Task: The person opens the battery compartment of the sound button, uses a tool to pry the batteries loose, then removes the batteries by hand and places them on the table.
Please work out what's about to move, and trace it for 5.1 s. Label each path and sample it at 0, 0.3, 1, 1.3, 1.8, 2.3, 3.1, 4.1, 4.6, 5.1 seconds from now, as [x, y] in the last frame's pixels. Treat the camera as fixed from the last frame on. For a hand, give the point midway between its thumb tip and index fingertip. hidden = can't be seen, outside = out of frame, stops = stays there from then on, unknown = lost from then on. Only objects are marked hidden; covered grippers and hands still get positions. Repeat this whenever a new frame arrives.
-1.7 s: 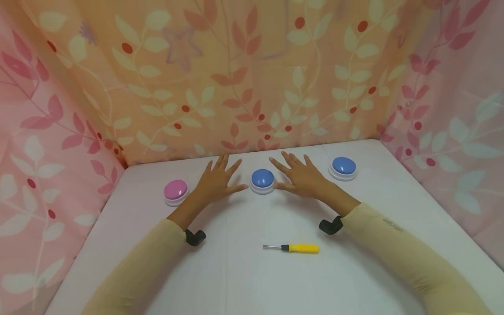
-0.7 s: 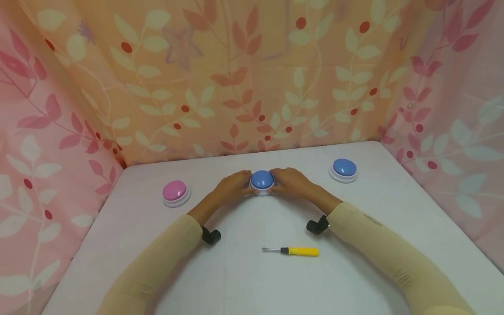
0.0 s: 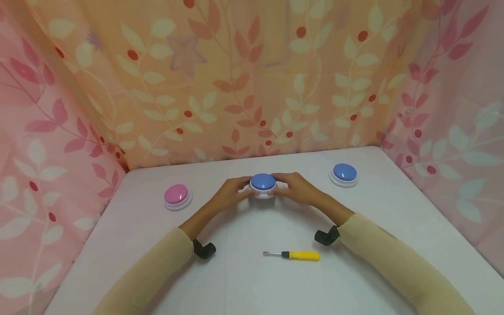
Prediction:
blue and white sound button: [263, 185] [263, 185] [262, 190] [261, 195] [261, 204] [264, 213] [268, 218] [266, 220] stops
left hand: [255, 186] [256, 187] [253, 192] [251, 200] [252, 208] [254, 210] [259, 215] [263, 222] stops
right hand: [268, 185] [268, 184] [267, 192] [267, 197] [266, 204] [269, 207] [273, 218] [271, 219] [271, 221] [268, 215]

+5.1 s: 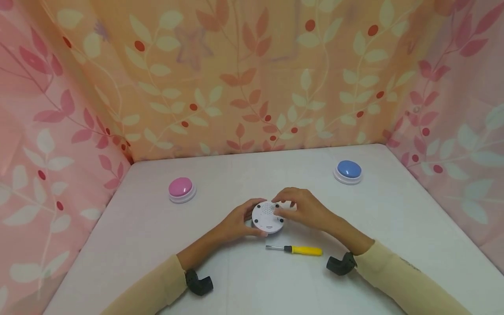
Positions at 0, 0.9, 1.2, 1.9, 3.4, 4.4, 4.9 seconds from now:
right hand: [272, 211] [268, 225] [267, 226] [270, 228] [271, 229] [273, 227] [274, 227]

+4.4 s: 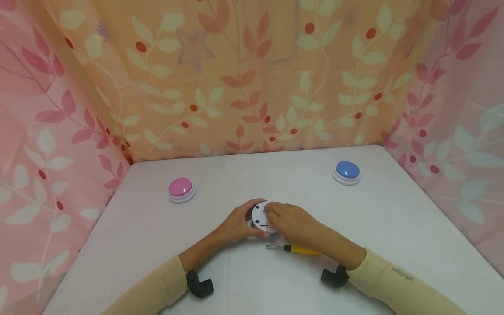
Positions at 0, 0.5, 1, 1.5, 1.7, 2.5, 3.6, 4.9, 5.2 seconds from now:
white battery cover: [265, 221] [267, 219] [277, 208] [301, 198] [306, 198] [307, 202] [311, 203] hidden hidden
yellow-handled screwdriver: [294, 249] [294, 249] [294, 249] [294, 249] [294, 249] [294, 249] [292, 249] [295, 205] [293, 207]
right hand: [272, 226] [274, 226] [283, 210] [303, 201] [309, 202] [313, 206] [294, 254] [294, 209] [292, 210]

